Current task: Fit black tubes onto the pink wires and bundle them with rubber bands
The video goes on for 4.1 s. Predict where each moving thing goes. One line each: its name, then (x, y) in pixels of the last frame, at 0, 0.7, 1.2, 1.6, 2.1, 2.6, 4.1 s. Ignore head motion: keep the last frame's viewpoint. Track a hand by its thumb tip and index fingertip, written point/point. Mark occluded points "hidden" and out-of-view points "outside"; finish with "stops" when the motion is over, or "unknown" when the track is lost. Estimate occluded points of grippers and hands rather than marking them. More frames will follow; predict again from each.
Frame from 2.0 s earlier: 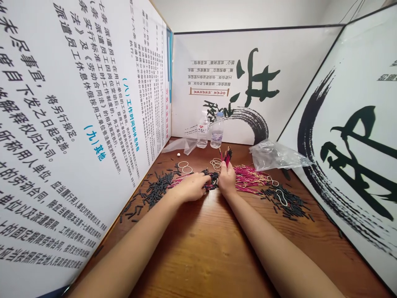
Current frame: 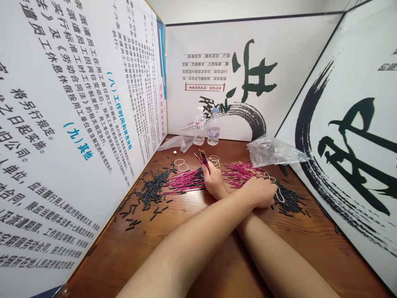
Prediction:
bundle of pink wires with black tubes: (205, 161) (205, 160) (202, 162) (200, 163) (197, 165) (198, 164) (201, 163)
left hand: (274, 196)/(271, 192) (274, 192)/(274, 192) (214, 155)/(214, 157) (188, 157)/(185, 159) (184, 157)/(181, 159) (188, 158)/(186, 159) (191, 160)/(191, 156)
right hand: (203, 165)/(202, 171) (204, 166)/(203, 172) (206, 163)/(202, 166) (199, 168)/(198, 173) stops

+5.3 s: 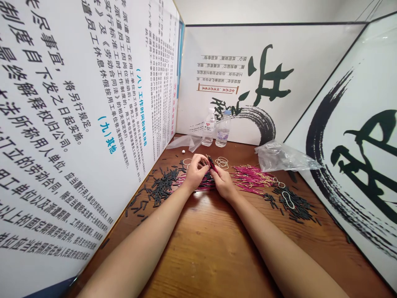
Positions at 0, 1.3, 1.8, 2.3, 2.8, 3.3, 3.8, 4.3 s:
left hand: (210, 166)/(209, 164) (206, 162)/(203, 158) (207, 162)/(203, 157) (205, 162)/(202, 157) (202, 160)/(200, 159) (209, 164)/(206, 157) (211, 164)/(209, 156) (206, 161)/(201, 154)

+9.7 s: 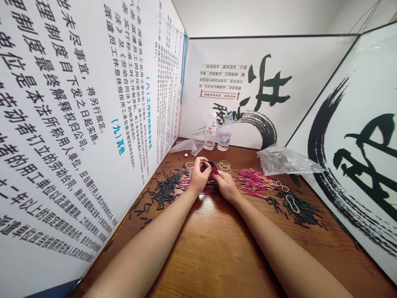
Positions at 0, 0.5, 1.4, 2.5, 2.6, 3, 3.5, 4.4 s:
bundle of pink wires with black tubes: (214, 168) (213, 168) (215, 167) (215, 169) (215, 169) (216, 169) (216, 168) (230, 165)
right hand: (213, 174)/(213, 181) (212, 174)/(210, 181) (212, 172)/(213, 181) (212, 172)/(215, 181) (212, 172)/(216, 181) (212, 172)/(214, 180) (213, 171)/(214, 180) (225, 164)/(224, 174)

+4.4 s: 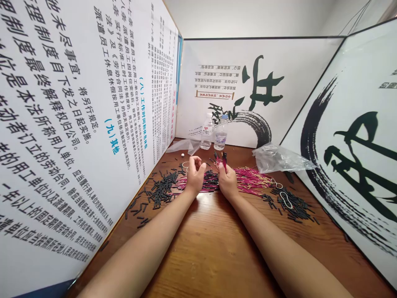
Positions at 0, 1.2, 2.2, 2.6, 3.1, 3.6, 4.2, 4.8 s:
bundle of pink wires with black tubes: (225, 163) (220, 164) (223, 163) (222, 164) (216, 170) (215, 169) (200, 163) (208, 167)
small bunch of pink wires: hidden (193, 157) (204, 175) hidden hidden hidden hidden hidden
left hand: (204, 163)/(202, 162) (200, 158)/(203, 165) (200, 177)/(200, 179) (202, 179)/(202, 177) (218, 175)/(220, 171) (220, 171)/(224, 172) (206, 161)/(207, 169) (213, 170)/(213, 173)
right hand: (220, 163)/(220, 173) (215, 166)/(212, 175) (218, 166)/(218, 176) (218, 166)/(218, 176) (216, 176)/(217, 184) (215, 175)/(212, 182) (217, 174)/(213, 176) (270, 195)/(269, 193)

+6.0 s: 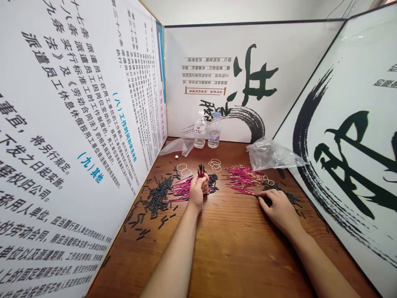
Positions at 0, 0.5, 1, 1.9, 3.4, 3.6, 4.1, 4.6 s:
handful of short black tubes: (267, 200) (277, 197) (267, 200) (269, 201) (267, 201) (272, 199) (275, 198) hidden
right hand: (259, 197)/(259, 197) (269, 194)/(268, 194) (260, 198)/(261, 198) (261, 197)/(261, 199) (264, 199)/(263, 200) (269, 197)/(269, 197) (272, 197)/(270, 195) (273, 193)/(268, 189)

